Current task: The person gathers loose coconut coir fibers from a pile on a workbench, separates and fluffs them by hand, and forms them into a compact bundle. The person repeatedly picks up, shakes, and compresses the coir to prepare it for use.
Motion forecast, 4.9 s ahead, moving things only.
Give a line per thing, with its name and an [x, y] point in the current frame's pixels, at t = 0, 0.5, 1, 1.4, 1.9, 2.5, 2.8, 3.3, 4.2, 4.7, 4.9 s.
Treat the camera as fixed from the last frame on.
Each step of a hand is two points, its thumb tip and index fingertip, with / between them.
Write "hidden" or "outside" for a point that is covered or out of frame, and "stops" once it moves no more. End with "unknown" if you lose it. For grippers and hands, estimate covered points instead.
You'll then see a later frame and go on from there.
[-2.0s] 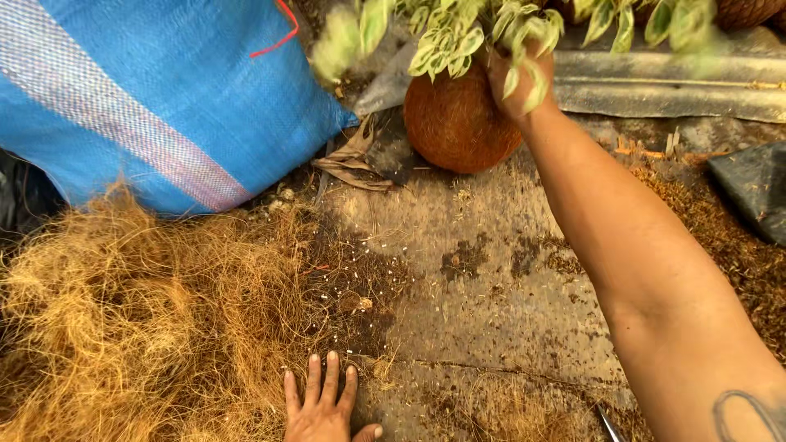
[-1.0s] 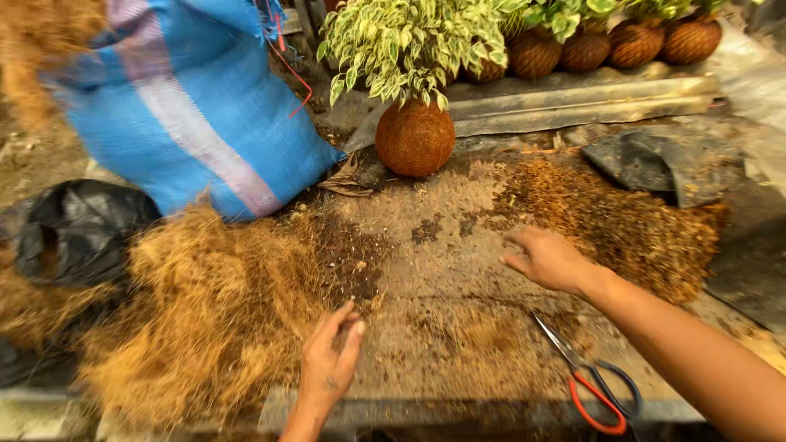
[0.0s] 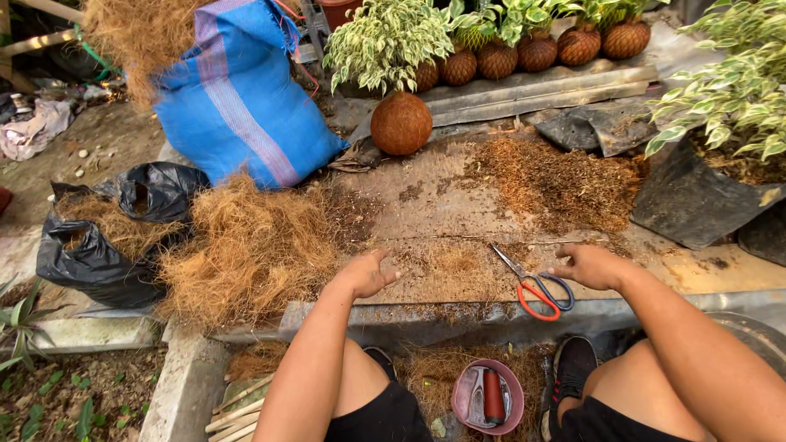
left hand: [401, 275]/[385, 247] [441, 273]/[431, 247] [448, 271]/[437, 246] [444, 279]/[436, 248] [438, 283]/[428, 251] [446, 279]/[433, 249] [441, 281]/[429, 250] [436, 289]/[425, 256] [442, 277]/[431, 253] [444, 274]/[434, 247] [438, 275]/[428, 248]
right hand: [540, 271]/[550, 252] [479, 281]/[478, 255] [487, 283]/[486, 258] [492, 288]/[495, 266] [494, 291]/[497, 271] [494, 288]/[498, 265] [493, 291]/[499, 270] [491, 299]/[496, 282] [498, 286]/[501, 262] [499, 284]/[504, 261] [508, 287]/[515, 268]

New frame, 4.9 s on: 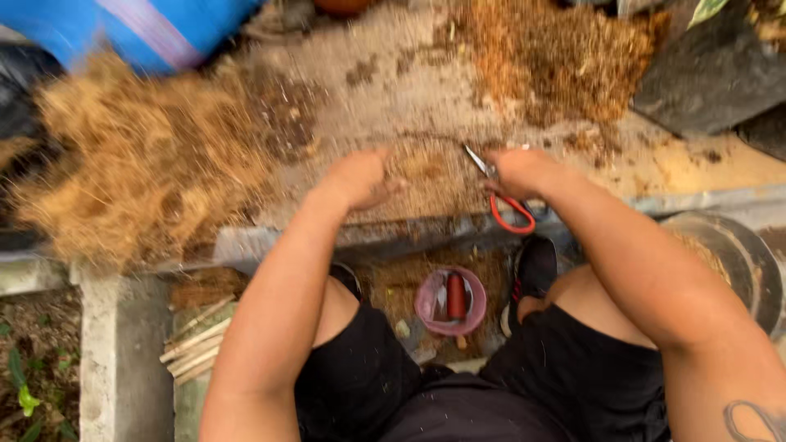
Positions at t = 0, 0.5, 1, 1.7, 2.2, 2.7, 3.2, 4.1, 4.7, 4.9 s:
scissors with red and blue handles: [501, 196] [501, 196] [512, 189] [589, 182] [620, 172] stops
left hand: [400, 186]/[386, 150] [349, 193]/[330, 152] [358, 191]/[341, 152] [358, 197]/[342, 147] [353, 181]/[327, 129] [347, 184]/[321, 130] [353, 182]/[329, 128] [464, 314]/[460, 256] [348, 245]/[356, 221] [373, 177]/[363, 160]
right hand: [482, 192]/[490, 168] [529, 204]/[540, 191] [510, 213]/[527, 186] [580, 190]/[593, 189] [523, 144]/[572, 138] [375, 192]/[374, 160] [383, 217]/[366, 206] [415, 245]/[412, 229] [409, 237]/[418, 235] [408, 189]/[412, 164]

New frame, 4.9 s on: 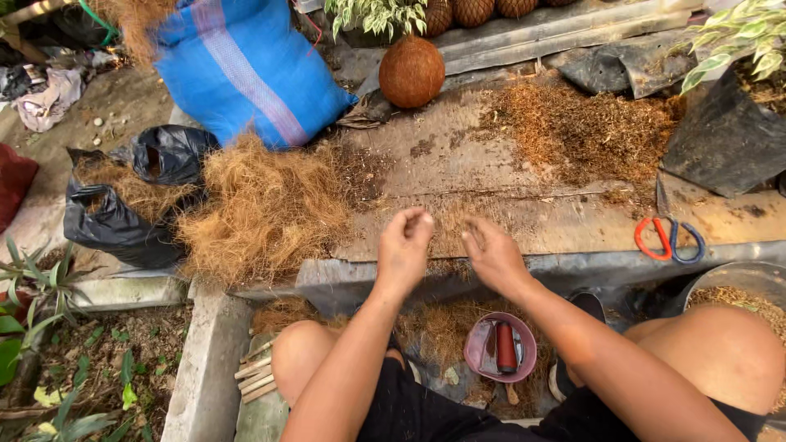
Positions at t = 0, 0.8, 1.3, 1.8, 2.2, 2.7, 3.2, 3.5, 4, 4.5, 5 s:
left hand: [429, 215]/[422, 205] [461, 268]/[469, 231] [482, 300]/[482, 252] [495, 290]/[488, 245] [492, 237]/[476, 192] [456, 156]/[467, 150] [509, 187]/[492, 173] [450, 142]/[439, 145] [273, 217]/[224, 192] [221, 242]/[207, 245] [416, 235]/[422, 197]
right hand: [457, 228]/[461, 210] [431, 407]/[419, 389] [492, 298]/[490, 287] [506, 297]/[501, 275] [493, 226]/[490, 211] [496, 186]/[502, 189] [498, 181]/[454, 194] [531, 155]/[501, 171] [523, 222]/[508, 220] [515, 227]/[508, 216] [506, 248]/[514, 242]

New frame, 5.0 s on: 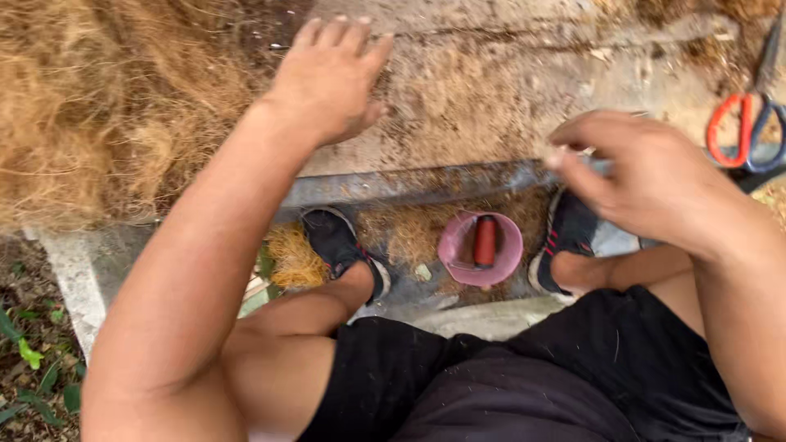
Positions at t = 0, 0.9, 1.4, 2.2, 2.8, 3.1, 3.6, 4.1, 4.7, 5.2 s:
bundle of coconut coir fibers: hidden hidden hidden hidden hidden hidden hidden hidden [0, 4] outside
left hand: [380, 108]/[389, 28] [421, 157]/[394, 20] [433, 167]/[421, 47] [511, 297]/[525, 273] [458, 286]/[475, 258] [448, 229]/[451, 162] [441, 162]/[437, 69] [214, 119]/[148, 62] [17, 61]/[3, 61] outside
right hand: [548, 165]/[556, 144] [516, 240]/[519, 237] [523, 176]/[525, 174] [561, 288]/[554, 281] [632, 285]/[616, 274] [566, 302]/[550, 291] [504, 267]/[499, 237] [497, 265]/[487, 227] [490, 244]/[476, 221] [449, 231]/[437, 197]

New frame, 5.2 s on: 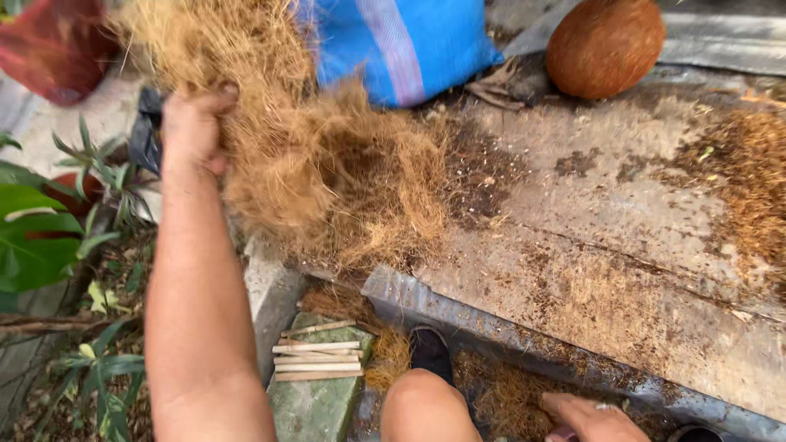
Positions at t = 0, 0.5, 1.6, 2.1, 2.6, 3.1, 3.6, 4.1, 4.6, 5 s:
bundle of coconut coir fibers: [233, 68] [449, 100] [767, 208] [686, 245] [670, 250] [667, 228] [647, 225] [636, 226] [628, 228] [658, 245]
left hand: [222, 97]/[193, 81] [438, 129]/[414, 72] [410, 169]/[380, 120] [666, 247]/[626, 205] [662, 272]/[618, 229] [627, 248]/[574, 212] [617, 242]/[549, 212] [583, 249]/[577, 236] [603, 257]/[564, 238] [589, 283]/[568, 274]
right hand: [550, 433]/[545, 391] [598, 257]/[586, 243] outside/[780, 208] [765, 220]/[708, 201] [708, 273]/[726, 236] outside/[771, 219] outside outside [647, 304]/[652, 282] [732, 276]/[705, 285]

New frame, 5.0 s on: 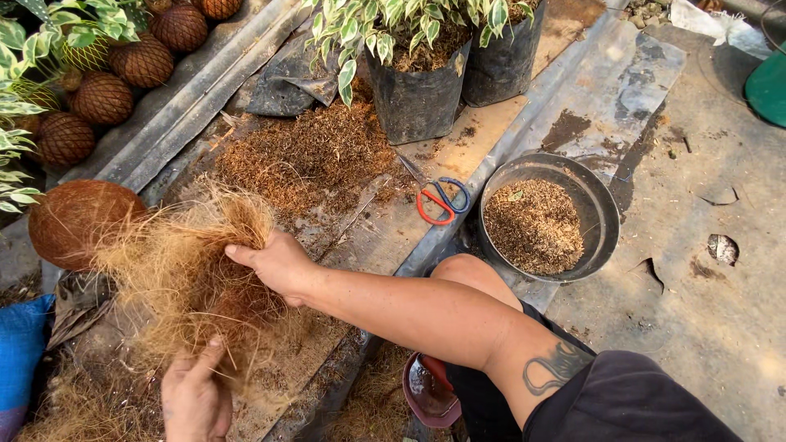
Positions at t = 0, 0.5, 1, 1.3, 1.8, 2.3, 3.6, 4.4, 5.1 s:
bundle of coconut coir fibers: [203, 280] [180, 311] [185, 312] [180, 321] [208, 303] [186, 301] [193, 276] [201, 275] [202, 278]
left hand: [217, 337]/[208, 345] [183, 336]/[164, 345] [183, 335]/[194, 321] [206, 343]/[185, 386] [245, 349]/[223, 379] [210, 322]/[158, 301] [226, 312]/[178, 290] [208, 291]/[178, 306] [161, 308]/[192, 287]
right hand: [233, 254]/[256, 258] [203, 306]/[233, 268] [213, 278]/[214, 258] [214, 303]/[221, 272] [207, 253]/[204, 223] [203, 287]/[197, 261] [233, 269]/[229, 247] [211, 229]/[209, 237] [227, 291]/[225, 263]

